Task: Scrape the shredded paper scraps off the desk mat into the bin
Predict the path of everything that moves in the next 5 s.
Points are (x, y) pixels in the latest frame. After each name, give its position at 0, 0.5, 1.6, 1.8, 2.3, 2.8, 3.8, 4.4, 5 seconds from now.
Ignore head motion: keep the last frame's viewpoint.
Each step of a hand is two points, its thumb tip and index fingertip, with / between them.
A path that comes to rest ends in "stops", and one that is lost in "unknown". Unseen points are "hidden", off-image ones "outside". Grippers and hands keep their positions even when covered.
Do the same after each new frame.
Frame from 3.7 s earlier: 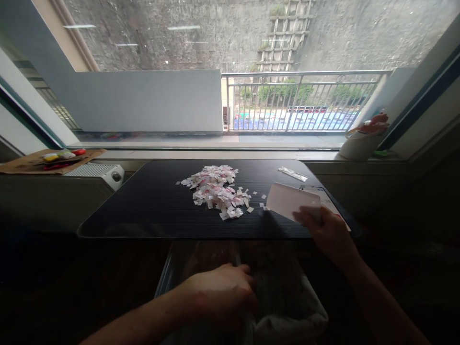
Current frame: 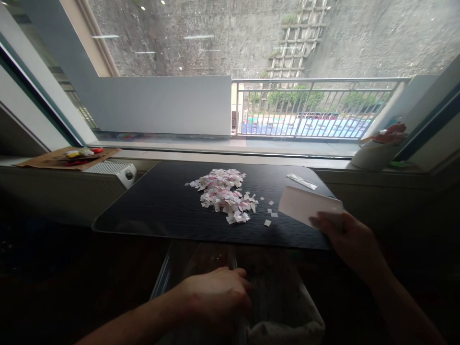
pale pink flat plastic scraper: (310, 208) (297, 217) (300, 230) (297, 236) (297, 201) (288, 194) (293, 211) (292, 222) (278, 228)
clear plastic container: (195, 292) (188, 294) (189, 296) (188, 297) (188, 294) (188, 294) (190, 297) (225, 299) (231, 299)
left hand: (224, 334)/(237, 326) (216, 335)/(229, 326) (220, 333)/(225, 322) (220, 334)/(221, 320) (220, 336)/(223, 321) (215, 336)/(226, 323) (219, 323)/(231, 323) outside outside
right hand: (318, 219)/(319, 220) (303, 223)/(305, 226) (310, 239)/(307, 240) (308, 243)/(304, 245) (303, 206)/(304, 207) (290, 198)/(292, 201) (301, 218)/(301, 219) (297, 233)/(295, 231) (287, 233)/(285, 234)

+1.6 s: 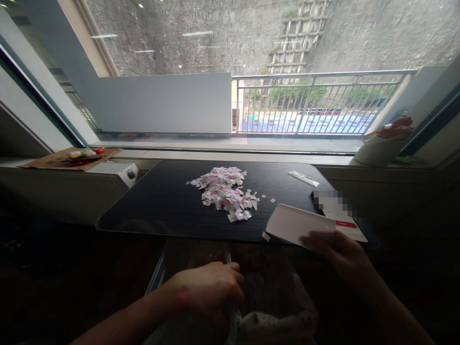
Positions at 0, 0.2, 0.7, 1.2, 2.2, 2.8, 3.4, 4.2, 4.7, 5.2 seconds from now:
pale pink flat plastic scraper: (300, 226) (297, 233) (298, 197) (288, 190) (294, 208) (292, 218) (278, 224) (291, 197) (294, 216) (295, 229)
clear plastic container: (190, 292) (190, 293) (190, 290) (191, 290) (192, 293) (226, 294) (232, 294) (200, 293) (191, 293) (189, 294)
left hand: (221, 327)/(226, 316) (222, 328)/(223, 315) (221, 330)/(225, 316) (216, 330)/(228, 318) (220, 318)/(233, 318) outside/(265, 339) outside/(272, 339) (233, 332)/(240, 333) (219, 336)/(233, 325) (219, 331)/(228, 319)
right hand: (310, 235)/(308, 236) (308, 239)/(304, 241) (304, 203)/(304, 204) (290, 195)/(292, 198) (301, 215)/(302, 216) (297, 229)/(295, 228) (287, 230)/(285, 230) (299, 203)/(299, 207) (300, 221)/(301, 222) (306, 233)/(302, 235)

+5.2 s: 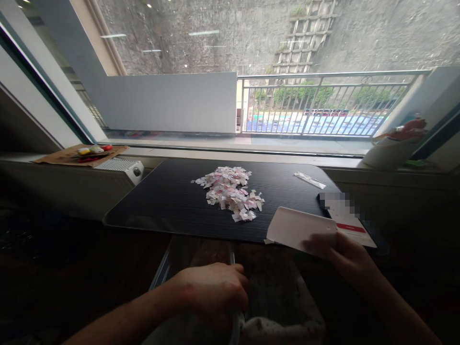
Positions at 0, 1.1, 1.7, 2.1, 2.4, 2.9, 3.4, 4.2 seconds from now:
pale pink flat plastic scraper: (301, 231) (285, 209) (287, 214) (282, 216) (276, 223) (290, 211) (288, 211) (280, 224)
clear plastic container: (193, 291) (197, 290) (223, 295) (226, 296) (227, 296) (219, 295) (216, 295) (222, 293)
left hand: (223, 330)/(231, 319) (226, 331)/(237, 321) (265, 344)/(264, 342) outside/(266, 342) outside/(271, 344) (262, 342)/(258, 340) (256, 341)/(255, 338) outside/(261, 339)
right hand: (313, 236)/(308, 237) (294, 215)/(294, 213) (296, 217)/(294, 215) (291, 221)/(289, 219) (288, 225)/(286, 222) (295, 216)/(295, 214) (296, 218)/(296, 214) (289, 230)/(290, 228)

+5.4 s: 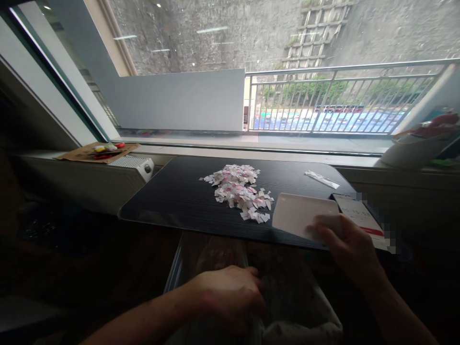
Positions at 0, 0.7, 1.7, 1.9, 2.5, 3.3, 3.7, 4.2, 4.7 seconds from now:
pale pink flat plastic scraper: (305, 217) (308, 217) (324, 221) (321, 218) (306, 216) (306, 221) (308, 217) (300, 214) (301, 216)
left hand: (238, 328)/(248, 324) (238, 326)/(249, 322) (240, 330)/(250, 322) (233, 325)/(250, 316) (239, 325)/(252, 315) (239, 318)/(253, 315) (239, 320)/(252, 315) (241, 323)/(251, 316) (241, 325)/(252, 315)
right hand: (311, 221)/(311, 223) (315, 223)/(315, 223) (335, 228)/(335, 228) (333, 226)/(332, 225) (316, 222)/(315, 221) (318, 227)/(317, 227) (322, 222)/(320, 222) (311, 219)/(310, 218) (313, 223)/(311, 220)

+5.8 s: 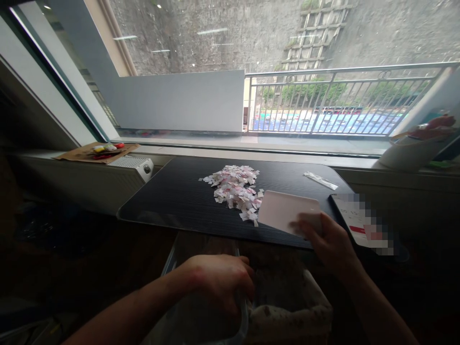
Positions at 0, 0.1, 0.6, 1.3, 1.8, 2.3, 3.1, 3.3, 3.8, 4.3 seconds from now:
pale pink flat plastic scraper: (289, 213) (286, 215) (297, 226) (312, 214) (288, 213) (291, 217) (293, 223) (298, 228) (289, 210) (272, 213)
clear plastic container: (202, 291) (202, 292) (203, 292) (223, 290) (240, 289) (238, 284) (243, 290) (243, 291) (242, 290) (234, 296)
left hand: (233, 318)/(245, 309) (234, 321)/(245, 310) (232, 319)/(246, 310) (257, 326)/(269, 332) (283, 340)/(290, 339) (279, 343)/(290, 337) (287, 344)/(295, 333) (292, 344)/(293, 334) outside/(287, 340) outside
right hand: (298, 219)/(299, 219) (296, 221)/(298, 220) (307, 230)/(305, 228) (321, 223)/(321, 221) (298, 220)/(298, 219) (302, 226)/(301, 225) (306, 230)/(302, 229) (310, 234)/(306, 234) (295, 216)/(296, 217) (285, 218)/(282, 218)

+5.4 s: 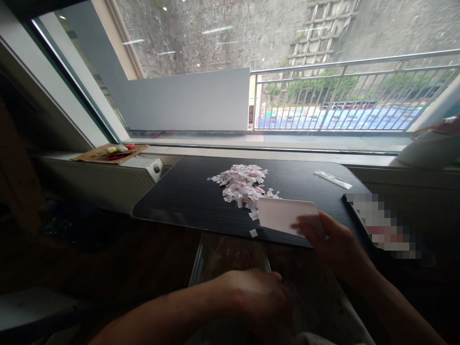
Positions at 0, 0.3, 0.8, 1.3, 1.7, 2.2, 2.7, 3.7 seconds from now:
pale pink flat plastic scraper: (288, 217) (285, 223) (316, 226) (297, 213) (297, 216) (287, 222) (286, 220) (301, 223)
left hand: (271, 338)/(277, 330) (268, 328)/(268, 327) (256, 325)/(265, 323) (265, 326)/(270, 326) (275, 331)/(279, 329) (280, 343)/(283, 335) (278, 342)/(286, 334) (276, 343)/(282, 331)
right hand: (298, 224)/(294, 222) (301, 229)/(296, 229) (324, 228)/(324, 229) (305, 219)/(308, 219) (306, 225)/(305, 223) (298, 226)/(295, 226) (297, 228)/(294, 227) (309, 227)/(311, 228)

